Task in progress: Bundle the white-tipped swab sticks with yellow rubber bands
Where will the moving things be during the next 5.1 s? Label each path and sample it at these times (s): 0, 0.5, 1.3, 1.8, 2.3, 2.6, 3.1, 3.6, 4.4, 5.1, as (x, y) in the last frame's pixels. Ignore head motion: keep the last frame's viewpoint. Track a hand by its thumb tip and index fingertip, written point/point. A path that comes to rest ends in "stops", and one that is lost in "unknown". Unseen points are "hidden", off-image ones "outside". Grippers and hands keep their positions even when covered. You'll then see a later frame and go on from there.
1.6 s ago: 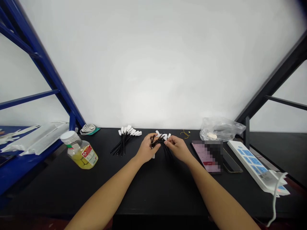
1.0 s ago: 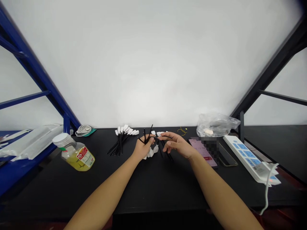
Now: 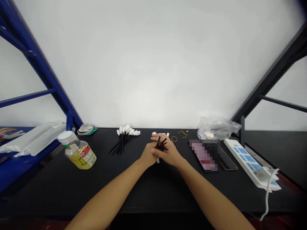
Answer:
large bundle of white-tipped swabs: (159, 148) (152, 148) (150, 144) (146, 145) (148, 145) stops
left hand: (162, 149)/(166, 147) (158, 146)/(159, 143) (158, 139)/(158, 141) (150, 133)/(151, 140) (154, 136)/(154, 139) (155, 138)/(155, 140) (158, 141)/(158, 139) (154, 137)/(156, 140) (156, 139)/(156, 142) (156, 140)/(156, 142)
right hand: (153, 152)/(151, 139) (147, 132)/(151, 144) (159, 123)/(156, 119) (170, 145)/(163, 145) (170, 147)/(166, 150) (169, 140)/(168, 140) (162, 142)/(159, 141) (166, 143)/(162, 141) (171, 146)/(165, 145) (163, 147)/(169, 145)

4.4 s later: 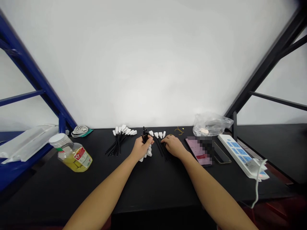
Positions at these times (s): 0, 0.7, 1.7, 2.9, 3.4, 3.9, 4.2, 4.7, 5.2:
left hand: (152, 137)/(152, 140) (152, 138)/(152, 140) (155, 144)/(156, 136) (148, 134)/(150, 138) (154, 139)/(153, 138) (150, 134)/(149, 141) (151, 134)/(148, 141) (149, 133)/(146, 145) (149, 133)/(146, 144)
right hand: (167, 143)/(161, 143) (160, 145)/(165, 143) (156, 145)/(161, 149) (168, 139)/(165, 139) (152, 145)/(152, 150) (143, 164)/(146, 146) (145, 162)/(145, 148) (143, 164)/(144, 147) (144, 166)/(144, 148)

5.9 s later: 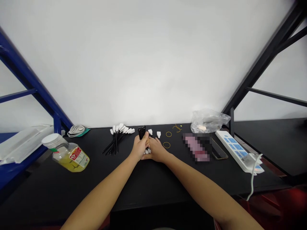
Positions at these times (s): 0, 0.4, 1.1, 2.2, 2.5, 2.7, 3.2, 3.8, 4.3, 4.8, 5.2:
large bundle of white-tipped swabs: (143, 141) (141, 140) (144, 140) (144, 142) (141, 140) (137, 138) (146, 142) (145, 142) stops
left hand: (149, 132)/(145, 144) (146, 130)/(143, 140) (150, 134)/(147, 138) (150, 133)/(148, 137) (145, 130)/(145, 135) (141, 128)/(141, 133) (151, 134)/(153, 136) (151, 135)/(150, 139) (149, 132)/(147, 145) (147, 131)/(144, 144) (152, 135)/(150, 140)
right hand: (141, 160)/(142, 140) (159, 141)/(155, 136) (159, 144)/(155, 145) (157, 145)/(154, 146) (158, 146)/(155, 146) (161, 140)/(160, 141) (150, 138)/(148, 136) (143, 160)/(143, 137) (142, 163)/(147, 132) (160, 140)/(159, 133) (167, 143)/(166, 142)

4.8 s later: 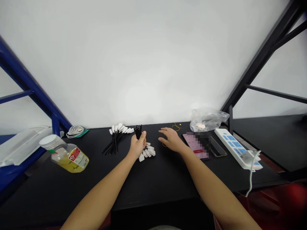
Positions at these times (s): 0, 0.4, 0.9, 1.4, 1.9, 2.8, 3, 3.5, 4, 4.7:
large bundle of white-tipped swabs: (142, 142) (144, 143) (147, 143) (147, 143) (150, 144) (148, 142) (148, 142) (147, 142) (148, 142) (152, 145)
yellow rubber band: (165, 144) (166, 144) (158, 137) (154, 139) (158, 143) (149, 141) (152, 139) (153, 135) (155, 134) (159, 139)
left hand: (146, 131)/(144, 143) (151, 134)/(150, 140) (156, 138)/(154, 135) (155, 140)/(150, 144) (156, 145)/(153, 146) (155, 136)/(151, 141) (155, 135)/(151, 140) (153, 137)/(153, 136) (151, 135)/(151, 139) (158, 142)/(157, 146)
right hand: (159, 139)/(158, 132) (166, 142)/(166, 141) (160, 133)/(161, 132) (159, 136)/(159, 135) (161, 137)/(162, 123) (152, 154)/(153, 158) (157, 141)/(161, 147) (160, 139)/(160, 136) (162, 137)/(163, 134) (155, 145)/(158, 133)

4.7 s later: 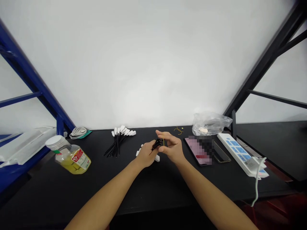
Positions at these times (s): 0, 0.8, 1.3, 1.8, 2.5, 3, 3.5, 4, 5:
large bundle of white-tipped swabs: (153, 148) (148, 145) (153, 146) (155, 147) (144, 143) (144, 140) (150, 143) (152, 137) (149, 140)
yellow rubber band: (163, 142) (153, 141) (159, 141) (158, 141) (150, 137) (145, 134) (154, 143) (152, 145) (150, 147)
left hand: (160, 145)/(158, 149) (152, 136)/(151, 139) (160, 143)/(159, 147) (161, 145)/(162, 143) (145, 133)/(146, 132) (150, 139)/(149, 141) (152, 144)/(153, 143) (146, 138)/(140, 128) (145, 142)/(146, 139)
right hand: (157, 148)/(160, 136) (158, 143)/(162, 148) (163, 135)/(160, 132) (155, 146)/(157, 136) (167, 130)/(170, 126) (158, 141)/(159, 140) (154, 148)/(155, 139) (154, 141)/(153, 140) (161, 146)/(156, 137)

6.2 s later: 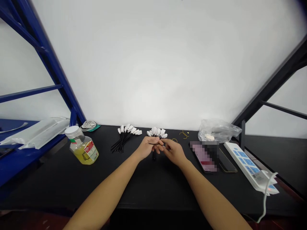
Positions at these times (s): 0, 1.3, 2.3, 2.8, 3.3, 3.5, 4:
small bunch of white-tipped swabs: hidden (165, 143) (166, 145) (166, 146) (171, 149) (173, 150) (169, 145)
left hand: (158, 136)/(162, 144) (154, 138)/(158, 137) (162, 144)/(162, 145) (164, 150)/(165, 150) (170, 161)/(168, 158) (171, 161)/(168, 159) (151, 137)/(150, 134)
right hand: (162, 147)/(161, 142) (165, 145)/(162, 139) (164, 145)/(165, 150) (165, 146)/(162, 144) (171, 142)/(170, 146) (175, 139)/(173, 143) (165, 145)/(167, 147)

